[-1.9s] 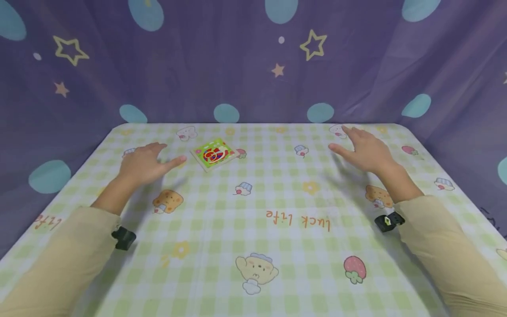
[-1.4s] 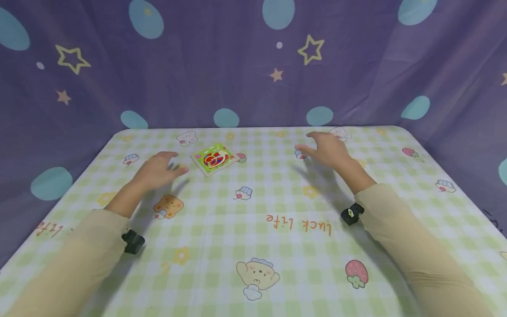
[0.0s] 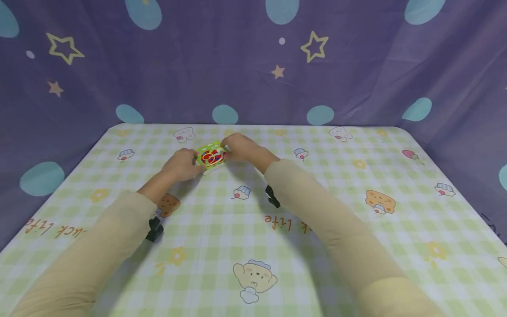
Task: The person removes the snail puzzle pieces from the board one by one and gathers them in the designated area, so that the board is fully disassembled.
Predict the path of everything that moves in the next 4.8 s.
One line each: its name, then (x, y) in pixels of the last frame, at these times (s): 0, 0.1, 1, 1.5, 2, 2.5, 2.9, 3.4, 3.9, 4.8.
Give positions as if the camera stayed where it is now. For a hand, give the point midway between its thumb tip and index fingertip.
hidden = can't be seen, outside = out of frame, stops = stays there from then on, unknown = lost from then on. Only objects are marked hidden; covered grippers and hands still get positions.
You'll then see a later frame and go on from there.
wooden snail puzzle board: (212, 156) (211, 156) (211, 156) (215, 159) (226, 168) (237, 176) (248, 184) (259, 194) (265, 201) (266, 200)
left hand: (195, 160) (195, 161) (197, 162) (200, 165) (208, 174) (218, 181) (229, 188) (242, 198) (247, 204) (247, 203)
right hand: (218, 152) (217, 154) (216, 159) (220, 162) (232, 171) (244, 181) (255, 189) (267, 201) (274, 208) (274, 208)

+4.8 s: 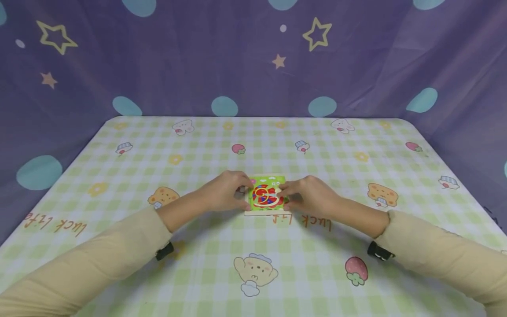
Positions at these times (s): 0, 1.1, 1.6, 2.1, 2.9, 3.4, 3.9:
left hand: (247, 198) (258, 198) stops
right hand: (275, 203) (275, 188) (275, 182) stops

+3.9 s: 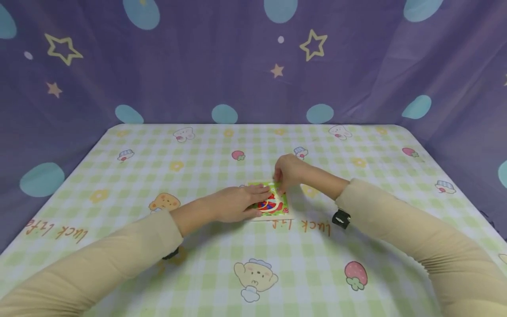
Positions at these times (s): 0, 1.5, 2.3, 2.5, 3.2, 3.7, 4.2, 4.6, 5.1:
green corner puzzle piece: (280, 188) (276, 187) (276, 185) (277, 185) (277, 186) (276, 184) (290, 182) (307, 177) (327, 176)
right hand: (272, 188) (272, 188) (272, 187) (272, 185) (270, 181) (272, 181) (286, 177) (304, 172) (322, 170)

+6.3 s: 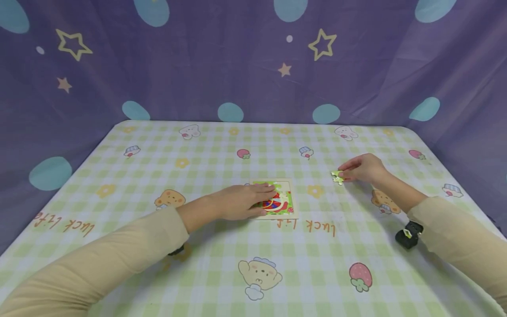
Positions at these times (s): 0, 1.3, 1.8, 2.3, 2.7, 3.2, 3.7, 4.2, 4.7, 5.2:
right hand: (333, 172) (335, 176) (336, 175) (334, 170) (318, 172) (293, 181) (276, 190) (274, 190) stops

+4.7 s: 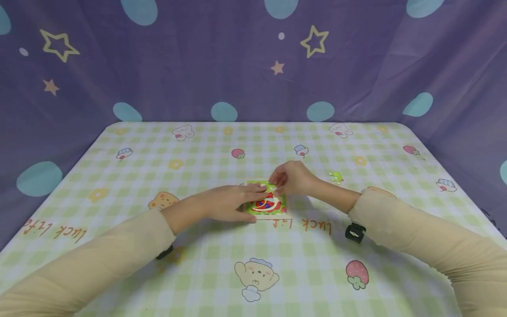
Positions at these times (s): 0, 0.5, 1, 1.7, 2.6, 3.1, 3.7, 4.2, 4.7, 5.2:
green and red edge puzzle piece: (269, 188) (268, 187) (267, 186) (267, 186) (279, 174) (297, 175) (312, 174) (315, 175) stops
right hand: (267, 189) (267, 187) (266, 185) (264, 183) (279, 171) (296, 172) (308, 170) (312, 173) stops

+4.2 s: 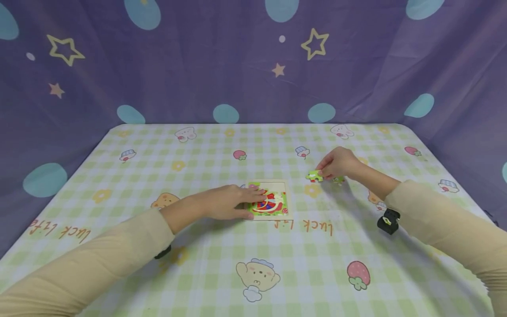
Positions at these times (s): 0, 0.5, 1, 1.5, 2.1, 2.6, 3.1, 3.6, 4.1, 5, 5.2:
right hand: (313, 174) (316, 175) (316, 175) (315, 175) (313, 174) (293, 178) (269, 187) (262, 191) (262, 191) (253, 187) (252, 187)

